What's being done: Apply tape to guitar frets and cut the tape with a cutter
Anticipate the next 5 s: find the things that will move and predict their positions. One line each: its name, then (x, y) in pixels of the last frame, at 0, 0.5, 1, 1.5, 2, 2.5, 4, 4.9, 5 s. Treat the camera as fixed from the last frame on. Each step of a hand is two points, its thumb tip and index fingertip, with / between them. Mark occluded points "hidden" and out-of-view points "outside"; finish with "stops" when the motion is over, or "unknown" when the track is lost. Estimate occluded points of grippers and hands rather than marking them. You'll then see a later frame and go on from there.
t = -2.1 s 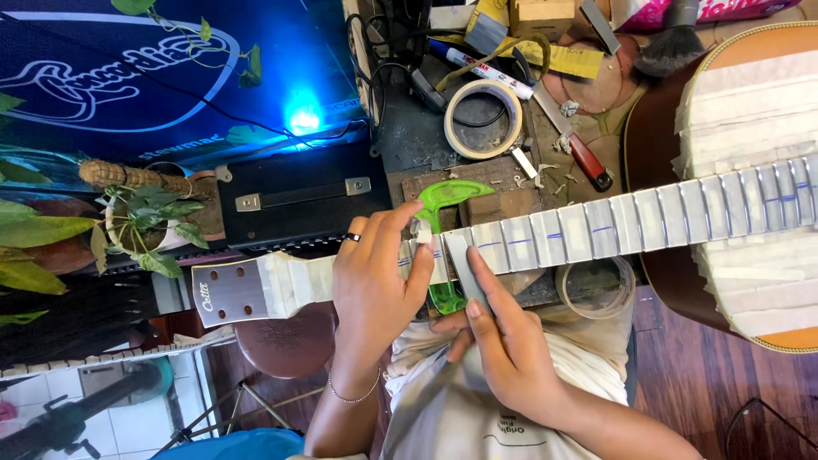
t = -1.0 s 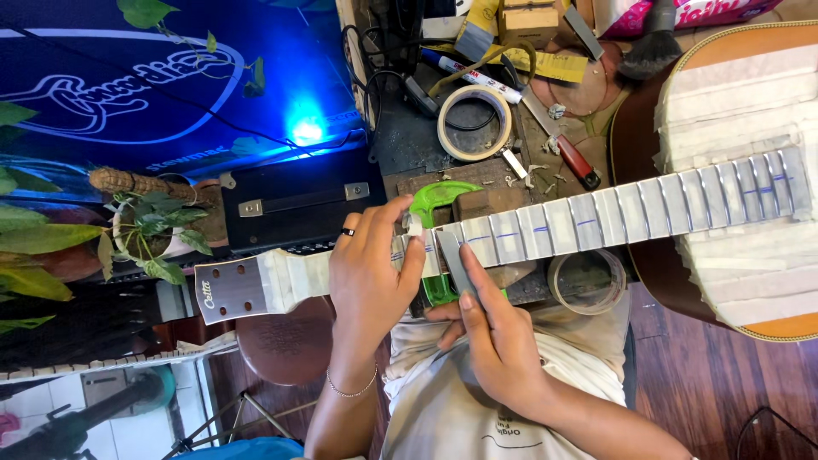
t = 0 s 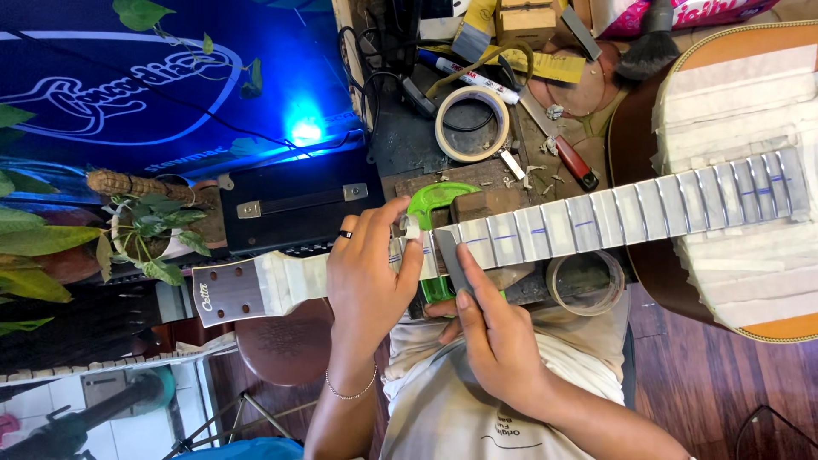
grey cutter blade: (456, 271) (457, 271) (460, 269) (483, 268) (456, 271) (456, 272) outside (790, 268) (790, 268)
small masking tape scrap: (412, 227) (411, 229) (413, 229) (431, 218) (412, 203) (396, 198) hidden hidden hidden
left hand: (412, 240)/(406, 203) (411, 241)/(405, 204) (406, 238)/(404, 202) (431, 230)/(423, 204) (406, 213)/(405, 195) (375, 210)/(388, 195) (652, 297)/(649, 304) (666, 291)/(671, 230) (603, 300)/(613, 246)
right hand: (463, 299)/(463, 246) (463, 301)/(464, 248) (468, 300)/(470, 247) (493, 299)/(495, 245) (467, 300)/(465, 247) (465, 305)/(466, 252) outside (643, 322)/(653, 300) (591, 322)/(597, 309)

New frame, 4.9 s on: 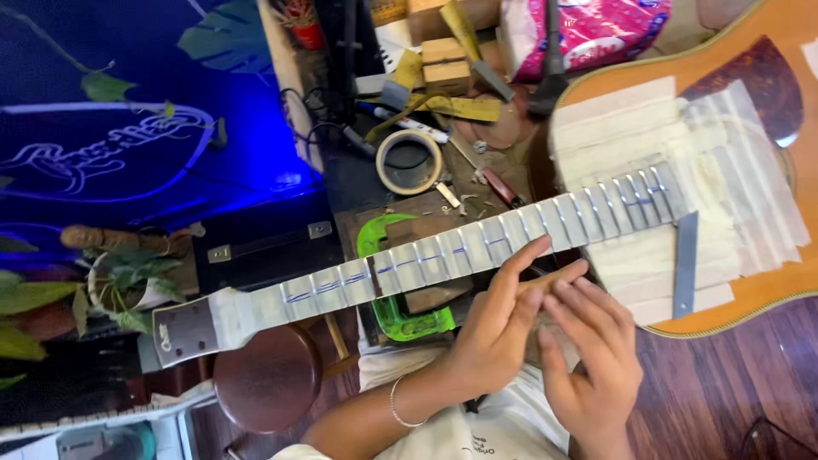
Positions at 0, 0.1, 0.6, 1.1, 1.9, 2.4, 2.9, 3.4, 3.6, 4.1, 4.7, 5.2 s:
masking tape strip: (386, 272) (386, 272) (386, 272) (386, 272) (386, 272) (386, 272) (386, 272) (384, 272) (383, 271) (378, 274) (379, 283) (399, 321)
left hand: (539, 290)/(549, 238) (493, 303)/(508, 256) (362, 245)/(371, 231) (382, 250)/(385, 243) (383, 253)/(385, 242) (381, 251)/(386, 237) (390, 246)/(362, 236) (381, 248)/(363, 238) (378, 240)/(360, 234) (380, 252)/(362, 238) (378, 265)/(366, 252) (413, 356)/(391, 366)
right hand: (545, 323)/(548, 301) (504, 327)/(504, 314) (407, 365)/(392, 357) (389, 361)/(377, 352) (389, 357)/(375, 348) (390, 356)/(375, 349) (388, 356)/(375, 349) (387, 357)/(375, 350) (387, 357)/(377, 350) (399, 350)/(384, 341) (407, 252)/(395, 239) (415, 255)/(401, 242)

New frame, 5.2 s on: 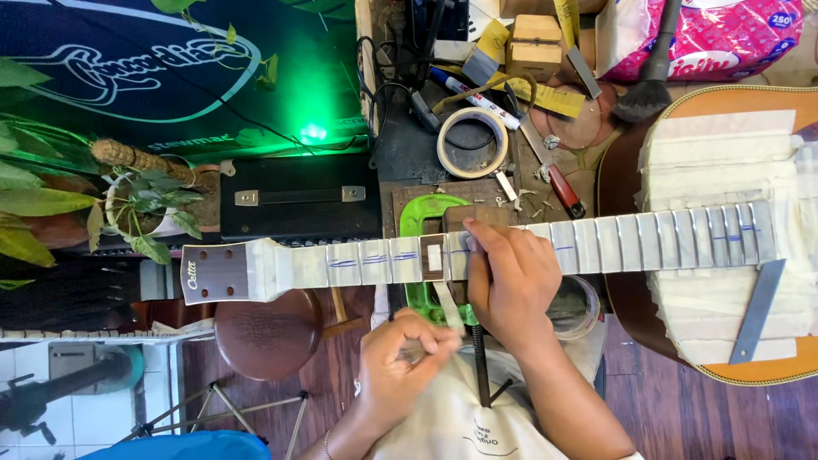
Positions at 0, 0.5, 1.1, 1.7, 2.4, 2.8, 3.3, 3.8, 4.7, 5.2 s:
masking tape strip: (447, 304) (439, 335) (435, 339) (435, 334) (428, 330) (430, 320) hidden hidden hidden hidden
left hand: (456, 343)/(435, 349) (444, 294)/(441, 295) (442, 296)/(443, 291) (447, 279)/(434, 299) (446, 276)/(429, 299) (445, 275)/(428, 300) (433, 297)/(429, 276) (439, 287)/(447, 285) (443, 274)/(444, 275) (430, 225)/(432, 218)

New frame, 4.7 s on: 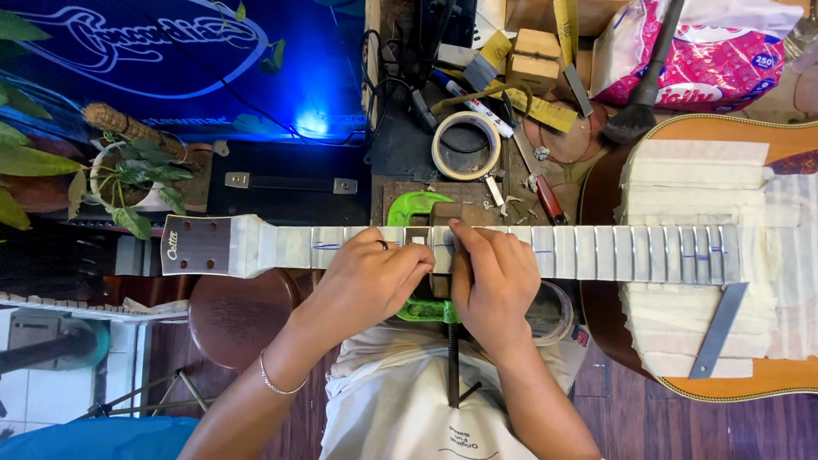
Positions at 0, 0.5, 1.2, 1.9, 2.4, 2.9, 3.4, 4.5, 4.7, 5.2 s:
taped acoustic guitar: (613, 253) (613, 253) (613, 253) (613, 253) (613, 253) (613, 253) (597, 255) (667, 250) (673, 252) (690, 251)
masking tape strip: hidden hidden (404, 213) (415, 217) (418, 224) (422, 226) (425, 236) (552, 191) hidden hidden
left hand: (427, 262)/(428, 264) (419, 214)/(422, 208) (395, 204)/(398, 199) (412, 225)/(420, 200) (415, 227)/(431, 222) (415, 229)/(433, 206) (330, 275)/(326, 227) (391, 265)/(394, 226) (395, 263)/(396, 227) (415, 263)/(425, 224)
right hand: (462, 239)/(452, 222) (462, 240)/(453, 224) (459, 243)/(451, 227) (421, 232)/(421, 224) (430, 238)/(422, 226) (438, 223)/(440, 217) (428, 238)/(430, 233) (555, 190)/(559, 208) (580, 193)/(569, 174) (589, 188)/(581, 190)

